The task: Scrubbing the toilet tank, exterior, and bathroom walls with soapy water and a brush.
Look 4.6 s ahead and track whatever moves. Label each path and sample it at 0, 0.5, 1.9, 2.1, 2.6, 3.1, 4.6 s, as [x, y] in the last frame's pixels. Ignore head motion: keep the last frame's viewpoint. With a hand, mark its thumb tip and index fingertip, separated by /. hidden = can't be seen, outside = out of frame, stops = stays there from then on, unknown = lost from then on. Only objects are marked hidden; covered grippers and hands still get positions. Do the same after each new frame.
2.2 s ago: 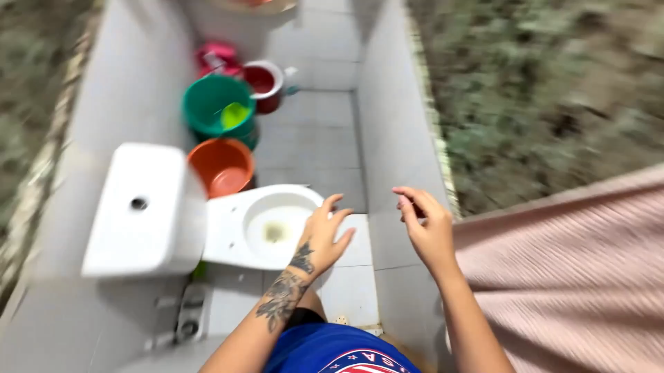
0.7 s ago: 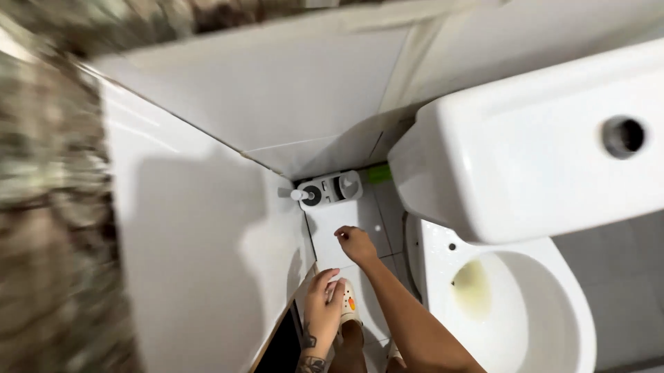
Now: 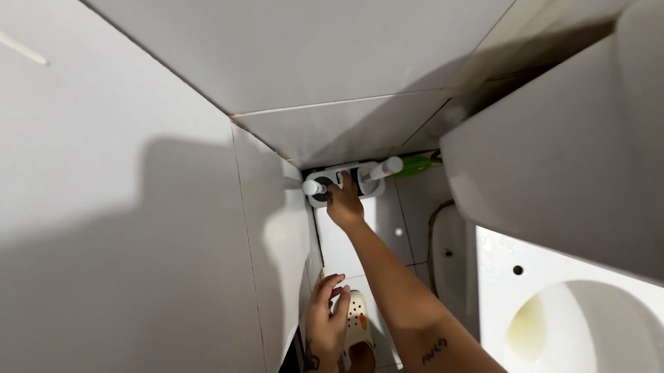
white scrub brush: [381, 171] [381, 171] [348, 343] outside outside outside outside
long toilet brush with grey head: [315, 189] [315, 189] [384, 255] [463, 348] outside hidden outside
left hand: [346, 286]/[341, 275] [351, 268]/[347, 259] [343, 346]/[354, 353] [358, 371]/outside outside outside outside
right hand: [330, 199]/[328, 190] [355, 191]/[349, 185] [399, 326]/[403, 287] outside outside outside outside

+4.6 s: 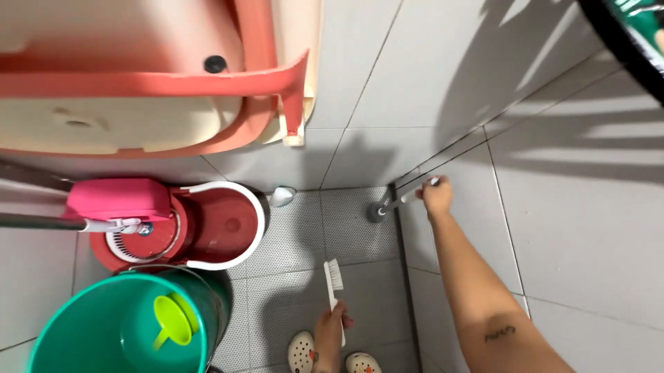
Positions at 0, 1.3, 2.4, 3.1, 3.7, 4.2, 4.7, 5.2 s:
white scrub brush: [334, 293] [362, 326] outside outside outside outside outside outside
long toilet brush with grey head: [405, 198] [455, 176] hidden hidden hidden hidden hidden hidden
lime green water dipper: [173, 319] [173, 319] [173, 319] [173, 319] [169, 323] [220, 282] [209, 273] [130, 331]
left hand: [337, 303]/[345, 311] [376, 363]/outside outside outside outside outside outside outside
right hand: [424, 183]/[428, 180] outside/[649, 32] unknown

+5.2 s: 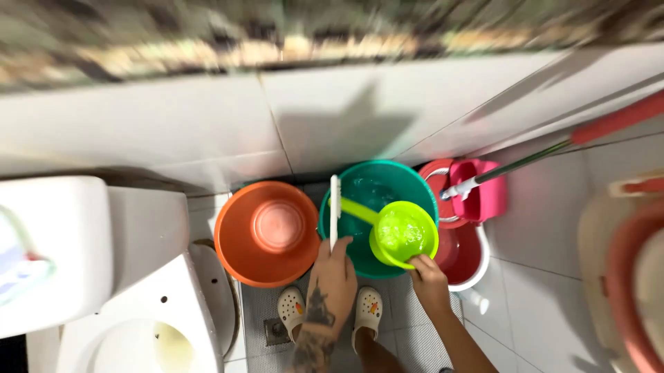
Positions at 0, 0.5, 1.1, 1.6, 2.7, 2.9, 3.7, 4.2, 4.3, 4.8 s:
white scrub brush: [334, 216] [370, 229] [324, 298] [319, 329] outside outside outside outside outside outside
white detergent sachet: [19, 259] [19, 259] [19, 259] [19, 259] [19, 259] [19, 259] outside hidden hidden hidden
lime green water dipper: [404, 233] [419, 239] [376, 256] [375, 268] [282, 327] [142, 368] outside outside outside outside
left hand: [346, 257]/[348, 237] [380, 301]/[372, 272] outside/[355, 338] outside outside outside outside outside outside outside
right hand: [408, 268]/[409, 260] [512, 296]/[500, 286] unknown

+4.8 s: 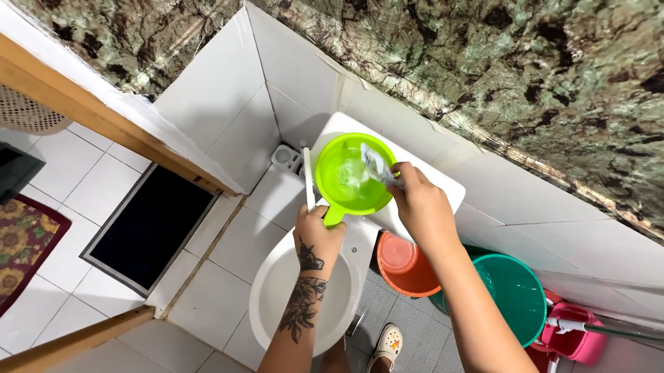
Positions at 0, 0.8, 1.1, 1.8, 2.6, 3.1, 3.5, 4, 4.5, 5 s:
white scrub brush: [309, 181] [307, 186] [306, 185] [314, 189] [508, 327] outside outside outside [462, 304] [456, 252]
white detergent sachet: [378, 166] [380, 172] [386, 166] [424, 191] outside outside outside hidden hidden hidden
lime green water dipper: [356, 174] [356, 176] [354, 177] [361, 181] [527, 372] outside outside outside outside [398, 249]
left hand: [339, 222]/[329, 212] [340, 225]/[330, 215] [341, 225]/[331, 214] [348, 235]/[336, 224] outside outside outside outside outside [372, 306]/[363, 291]
right hand: [391, 186]/[400, 172] [396, 190]/[403, 178] [398, 193]/[404, 183] [416, 201]/[415, 198] outside outside outside outside [487, 321]/[470, 308] [502, 287]/[485, 247]

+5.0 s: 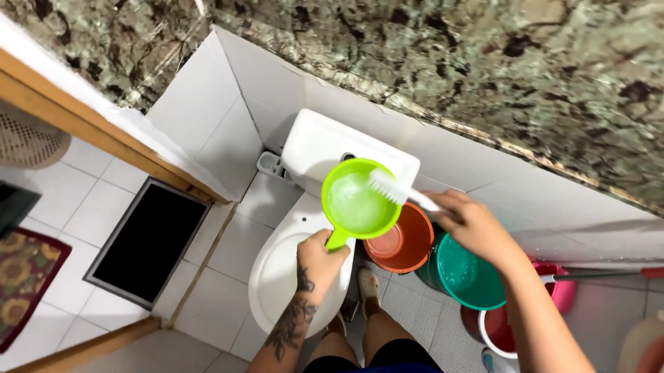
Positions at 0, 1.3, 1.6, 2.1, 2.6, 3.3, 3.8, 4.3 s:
white scrub brush: [405, 194] [358, 164] [358, 130] [341, 126] [331, 118] [304, 135] [297, 156] [349, 120]
lime green water dipper: [361, 199] [341, 165] [315, 160] [292, 172] [285, 182] [280, 177] [276, 194] [287, 192]
left hand: [345, 245]/[339, 237] [354, 193]/[358, 209] [332, 187]/[340, 202] [314, 197]/[323, 211] [304, 207]/[314, 220] [300, 201]/[310, 215] [297, 220]/[306, 232] [306, 220]/[315, 234]
right hand: [440, 213]/[425, 186] [384, 169]/[367, 159] [382, 144]/[375, 136] [362, 150]/[353, 125] [351, 135]/[342, 118] [330, 149]/[318, 135] [325, 166]/[310, 153] [361, 142]/[359, 123]

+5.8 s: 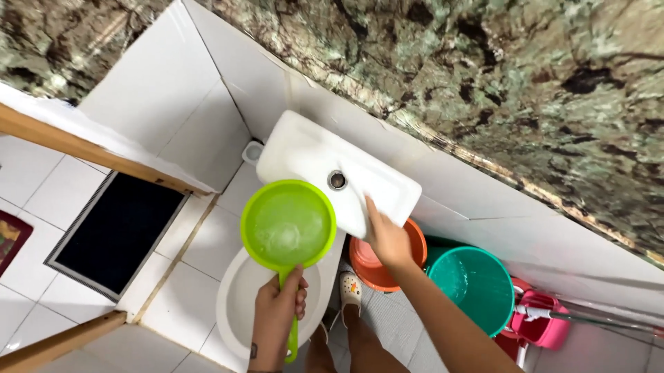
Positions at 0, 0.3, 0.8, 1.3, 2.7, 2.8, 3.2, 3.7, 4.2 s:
white scrub brush: [362, 195] [356, 192] [352, 178] [319, 190] [373, 171] [366, 168] [335, 207] [326, 188] [326, 203]
lime green water dipper: [288, 225] [293, 222] [284, 213] [250, 227] [265, 230] [263, 227] [261, 233] [250, 245] [254, 235]
left hand: [298, 267]/[303, 285] [300, 264]/[304, 283] [297, 254]/[301, 272] [264, 266]/[272, 285] [275, 271]/[281, 292] [276, 271]/[283, 293] [272, 278]/[277, 299] [259, 291]/[263, 311] [262, 285]/[266, 306]
right hand: [373, 224]/[369, 194] [379, 217]/[372, 196] [372, 191]/[361, 179] [343, 216]/[337, 196] [394, 181]/[386, 170] [384, 176]/[376, 165] [360, 241]/[347, 214] [336, 226]/[336, 197] [332, 228]/[334, 224]

